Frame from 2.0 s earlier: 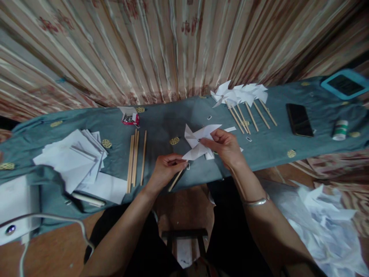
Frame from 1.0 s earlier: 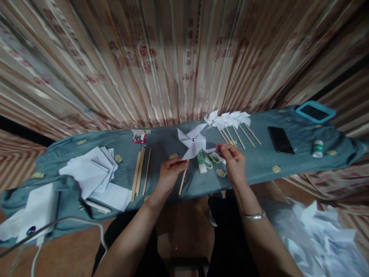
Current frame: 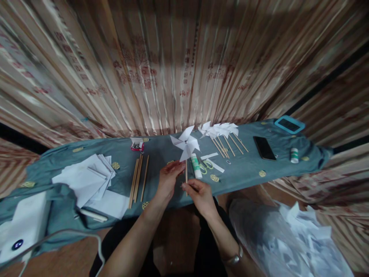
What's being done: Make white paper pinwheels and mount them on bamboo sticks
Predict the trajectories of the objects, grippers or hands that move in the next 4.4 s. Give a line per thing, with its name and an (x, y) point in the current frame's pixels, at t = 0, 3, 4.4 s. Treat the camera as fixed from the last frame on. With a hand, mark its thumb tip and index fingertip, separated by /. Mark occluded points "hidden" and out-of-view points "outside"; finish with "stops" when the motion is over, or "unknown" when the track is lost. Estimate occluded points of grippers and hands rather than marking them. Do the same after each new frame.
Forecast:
white paper pinwheel on a bamboo stick: (186, 146) (234, 132) (202, 140)
left hand: (187, 165)/(183, 163) (184, 173)/(182, 170) (101, 194)/(95, 185)
right hand: (182, 184)/(184, 190) (239, 141)/(247, 146) (161, 185)/(158, 181)

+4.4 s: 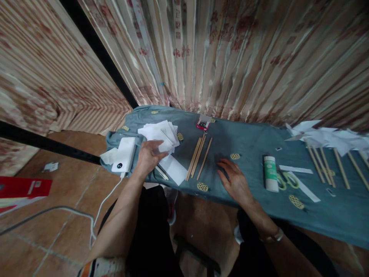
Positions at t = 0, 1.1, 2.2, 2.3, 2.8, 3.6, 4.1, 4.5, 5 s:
small white paper square: (161, 142) (161, 147) (223, 165) (225, 166) (225, 172) (223, 171) (225, 172) (226, 171) (234, 177)
left hand: (166, 153)/(163, 144) (157, 147)/(160, 147) (225, 175)/(225, 175) (229, 181)/(227, 180) (178, 152)/(181, 143) (159, 146)/(159, 143) (228, 196)/(228, 181) (219, 180)/(222, 179) (231, 188)/(230, 184)
right hand: (219, 171)/(216, 164) (219, 170)/(216, 165) (231, 175)/(238, 158) (233, 180)/(232, 169) (238, 185)/(232, 181) (233, 185)/(228, 182) (235, 188)/(228, 182) (241, 187)/(235, 182) (242, 191)/(236, 190)

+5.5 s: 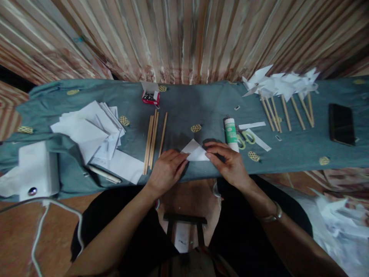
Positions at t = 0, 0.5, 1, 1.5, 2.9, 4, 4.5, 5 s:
small white paper square: (195, 152) (192, 152) (192, 153) (191, 152) (194, 152) (199, 140) (193, 142) (195, 141)
left hand: (187, 161)/(189, 156) (184, 158)/(185, 145) (183, 156)/(184, 142) (183, 156)/(183, 142) (196, 178)/(197, 158) (187, 161)/(184, 138) (188, 147)/(176, 129) (183, 141)/(184, 141)
right hand: (207, 154)/(204, 155) (202, 149)/(202, 152) (199, 151)/(201, 152) (198, 150)/(201, 152) (212, 157)/(208, 150) (208, 153)/(209, 153) stops

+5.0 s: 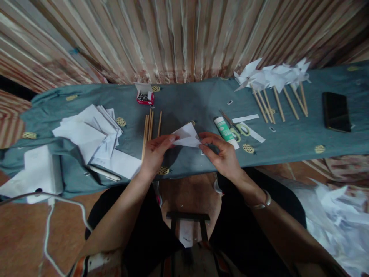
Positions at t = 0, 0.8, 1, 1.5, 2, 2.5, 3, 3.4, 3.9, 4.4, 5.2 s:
small white paper square: (188, 136) (187, 148) (188, 149) (187, 143) (188, 142) (187, 142) (186, 143) (187, 142) (186, 142) (177, 145) (183, 147)
left hand: (175, 136)/(178, 138) (187, 157)/(183, 147) (186, 162)/(189, 156) (185, 149)/(185, 153) (183, 143)/(181, 146) (182, 143)/(180, 145) (180, 143)/(179, 136) (182, 142)/(184, 141) (193, 166)/(191, 145) (180, 171)/(178, 149) (173, 174)/(173, 159)
right hand: (200, 146)/(199, 146) (201, 156)/(196, 154) (201, 155)/(196, 154) (202, 153)/(200, 151) (203, 146)/(202, 149) (202, 145)/(202, 147) (201, 145)/(201, 147) (202, 148)/(196, 146) (210, 156)/(202, 147) (209, 154)/(202, 144) (206, 161)/(199, 153)

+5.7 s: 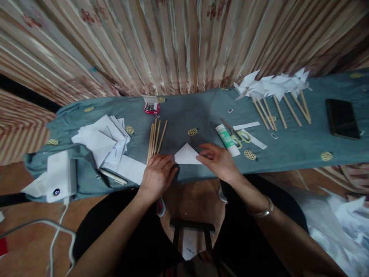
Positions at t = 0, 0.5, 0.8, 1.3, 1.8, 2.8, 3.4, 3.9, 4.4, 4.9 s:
small white paper square: (187, 155) (188, 144) (192, 151) (191, 157) (186, 154) (186, 139) (194, 147) (195, 147) (197, 151) (203, 155)
green and white glue stick: (227, 139) (227, 139) (224, 134) (184, 125) (179, 126) stops
scissors with light green handles: (237, 135) (237, 135) (237, 135) (237, 135) (234, 133) (224, 154) (220, 161) (220, 161) (220, 162) (223, 163)
left hand: (176, 167)/(177, 163) (185, 151)/(182, 145) (190, 150)/(187, 150) (190, 154)/(188, 152) (187, 150)/(188, 151) (189, 134)/(187, 135) (197, 143)/(196, 145) (197, 142)/(195, 144) (201, 146)/(199, 150) (207, 151)/(206, 153)
right hand: (196, 156)/(196, 148) (197, 151)/(199, 148) (216, 138)/(225, 124) (179, 129)/(184, 120) (233, 129)/(233, 126) (222, 158)/(211, 153) (221, 170)/(207, 163) (220, 171)/(208, 163) (216, 174)/(208, 164) (220, 176)/(213, 168)

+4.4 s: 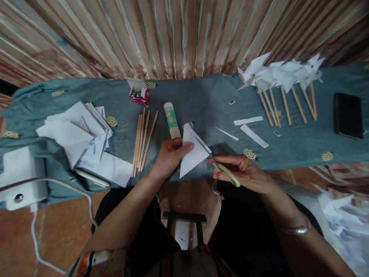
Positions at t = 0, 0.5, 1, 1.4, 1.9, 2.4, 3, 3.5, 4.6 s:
small white paper square: (192, 151) (198, 156) (204, 162) (205, 163) (206, 165) (207, 157) (202, 149) (198, 151) (198, 153)
scissors with light green handles: (217, 163) (222, 166) (228, 168) (228, 167) (228, 167) (237, 152) (237, 139) (227, 143) (221, 144)
left hand: (197, 146)/(194, 149) (204, 152)/(202, 153) (212, 157)/(209, 159) (214, 158)/(211, 161) (214, 159)/(212, 161) (209, 147)/(207, 153) (196, 143)/(201, 141) (194, 136)/(201, 140) (201, 143)/(202, 142)
right hand: (213, 179)/(203, 165) (217, 183)/(209, 171) (222, 185)/(213, 172) (221, 183)/(214, 173) (220, 180)/(213, 172) (231, 155)/(220, 151) (221, 145)/(223, 137) (210, 152)/(212, 140) (205, 153)/(209, 140)

